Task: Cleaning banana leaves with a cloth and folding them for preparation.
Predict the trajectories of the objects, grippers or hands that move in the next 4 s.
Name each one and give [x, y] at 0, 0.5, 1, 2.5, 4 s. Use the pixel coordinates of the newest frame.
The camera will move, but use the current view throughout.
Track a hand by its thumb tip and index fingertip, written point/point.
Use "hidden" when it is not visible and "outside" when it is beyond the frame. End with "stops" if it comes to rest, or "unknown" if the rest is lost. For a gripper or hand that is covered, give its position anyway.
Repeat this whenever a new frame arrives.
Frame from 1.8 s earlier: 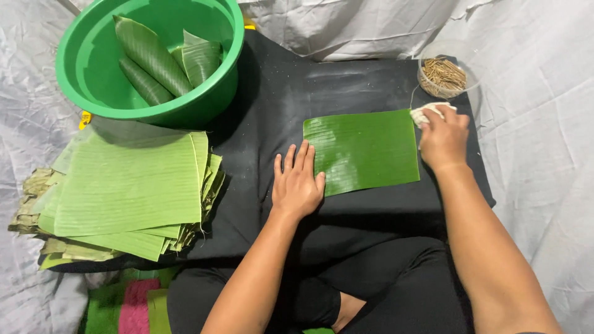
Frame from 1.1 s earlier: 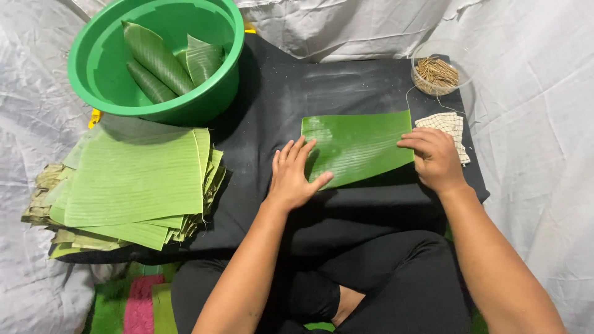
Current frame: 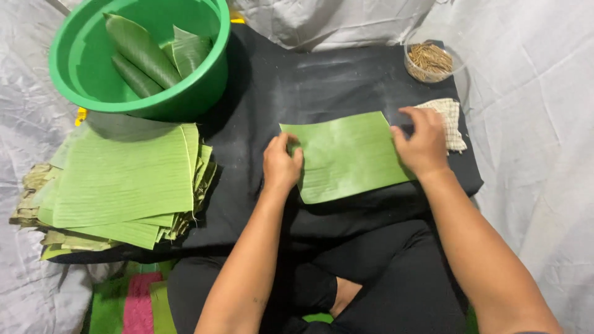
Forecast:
banana leaf sheet: [348, 156] [344, 146] [341, 149] [335, 154] [351, 165]
white checkered cloth: [445, 121] [496, 89] hidden [359, 112] [428, 126]
left hand: [299, 152]/[295, 139] [292, 150]/[292, 142] [294, 153]/[294, 143] [296, 155]/[294, 142] [284, 185]/[306, 163]
right hand: [392, 132]/[402, 112] [492, 99]/[505, 72] unknown

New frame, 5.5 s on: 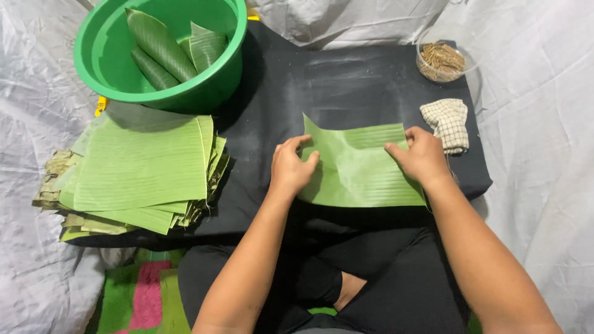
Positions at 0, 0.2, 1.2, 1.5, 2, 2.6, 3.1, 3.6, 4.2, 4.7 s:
banana leaf sheet: [360, 167] [355, 167] [347, 217] [350, 182] [351, 158] [347, 168] [342, 207] [372, 183] [355, 153] [367, 151]
left hand: [314, 158]/[311, 138] [310, 153]/[317, 123] [331, 168]/[341, 175] [316, 149]/[298, 136] [304, 155]/[302, 139] [318, 151]/[328, 110] [344, 165]/[354, 154] [345, 206]/[355, 166] [348, 191]/[338, 168] [355, 192]/[339, 159]
right hand: [391, 148]/[404, 140] [383, 147]/[394, 137] [353, 178]/[344, 178] [379, 147]/[380, 141] [381, 158]/[397, 125] [374, 154]/[360, 150] [344, 188]/[345, 188] [375, 161]/[377, 163] [462, 108]/[441, 104] [387, 146]/[391, 143]

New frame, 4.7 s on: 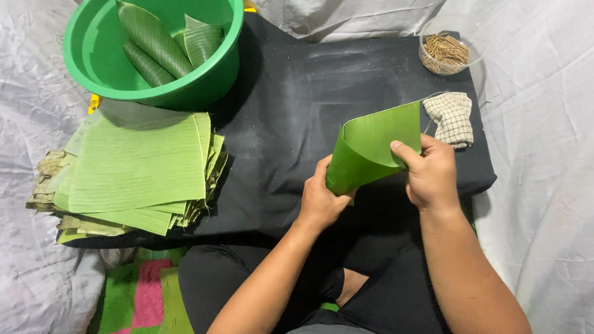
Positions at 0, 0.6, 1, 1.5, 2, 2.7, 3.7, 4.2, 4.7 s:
banana leaf sheet: [369, 148] [371, 159] [363, 155] [358, 155] [356, 140] [363, 136] [360, 144] [360, 144] [361, 137]
left hand: [357, 190]/[341, 156] [360, 215]/[358, 191] [354, 222]/[357, 194] [351, 222]/[355, 194] [350, 202]/[345, 180] [351, 206]/[348, 184] [344, 208]/[353, 194] [357, 205]/[360, 182] [356, 212]/[353, 189]
right hand: [390, 143]/[395, 139] [384, 144]/[389, 131] [375, 137]/[379, 127] [367, 139]/[371, 124] [350, 176]/[349, 170] [348, 176]/[349, 168] [351, 194]/[356, 144] [340, 191]/[351, 154] [345, 179]/[352, 152]

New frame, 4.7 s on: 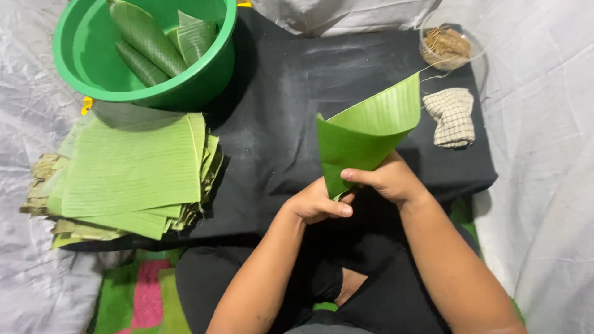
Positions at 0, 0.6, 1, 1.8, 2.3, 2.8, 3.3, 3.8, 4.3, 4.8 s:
banana leaf sheet: [360, 135] [366, 146] [369, 129] [347, 76] [398, 45] [402, 41] [399, 42] [399, 40] [387, 45] [363, 81]
clear plastic tub of toothpicks: [449, 43] [449, 43] [449, 43] [451, 45] [456, 48] [445, 57] stops
left hand: [354, 211]/[351, 188] [360, 220]/[358, 205] [367, 200]/[357, 162] [358, 111]/[363, 113] [403, 77]/[405, 86] [406, 73]/[408, 85] [403, 71]/[406, 82] [400, 70]/[400, 86] [378, 73]/[399, 84] [347, 115]/[380, 118]
right hand: [344, 177]/[351, 150] [355, 186]/[358, 148] [345, 168]/[355, 135] [437, 78]/[441, 71] [438, 89]/[438, 85] [440, 84]/[439, 80] [438, 81]/[435, 82] [449, 80]/[446, 81] [435, 95]/[434, 96] [394, 145]/[384, 141]

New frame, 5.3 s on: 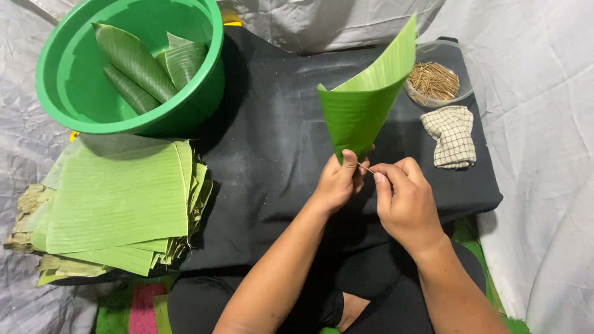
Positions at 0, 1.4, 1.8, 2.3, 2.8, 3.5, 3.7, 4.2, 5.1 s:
banana leaf sheet: [362, 104] [378, 113] [387, 120] [390, 123] [383, 116] [375, 117] [375, 117] [375, 116] [365, 125]
left hand: [346, 145]/[370, 164] [335, 155]/[368, 176] [338, 148]/[366, 181] [337, 150]/[367, 179] [340, 150]/[371, 169] [342, 157]/[376, 164] [343, 159]/[376, 166] [350, 167]/[371, 152] [363, 187]/[350, 164]
right hand: [381, 173]/[373, 172] [372, 175]/[369, 179] [377, 176]/[374, 177] [371, 179]/[376, 182] [375, 177]/[386, 175] [374, 177]/[385, 175] [370, 177]/[382, 176] [374, 182]/[385, 172] [339, 198]/[371, 150]

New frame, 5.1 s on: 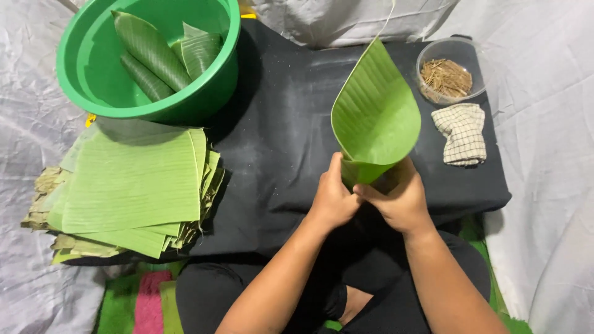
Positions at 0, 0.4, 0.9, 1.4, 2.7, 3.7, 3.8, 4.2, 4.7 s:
banana leaf sheet: [375, 121] [382, 129] [376, 140] [374, 189] [374, 150] [333, 143] [328, 147] [330, 144] [321, 153]
left hand: [371, 182]/[358, 159] [372, 186]/[355, 164] [372, 195]/[355, 176] [358, 200]/[352, 180] [343, 183]/[335, 166] [363, 200]/[341, 170] [360, 198]/[338, 172] [357, 196]/[333, 170] [357, 207]/[339, 170]
right hand: [347, 193]/[379, 146] [357, 190]/[433, 127] [349, 204]/[420, 127] [401, 175]/[401, 161] [360, 170]/[369, 177] [348, 186]/[347, 184] [345, 189]/[343, 185] [343, 188]/[340, 185] [338, 192]/[342, 175]

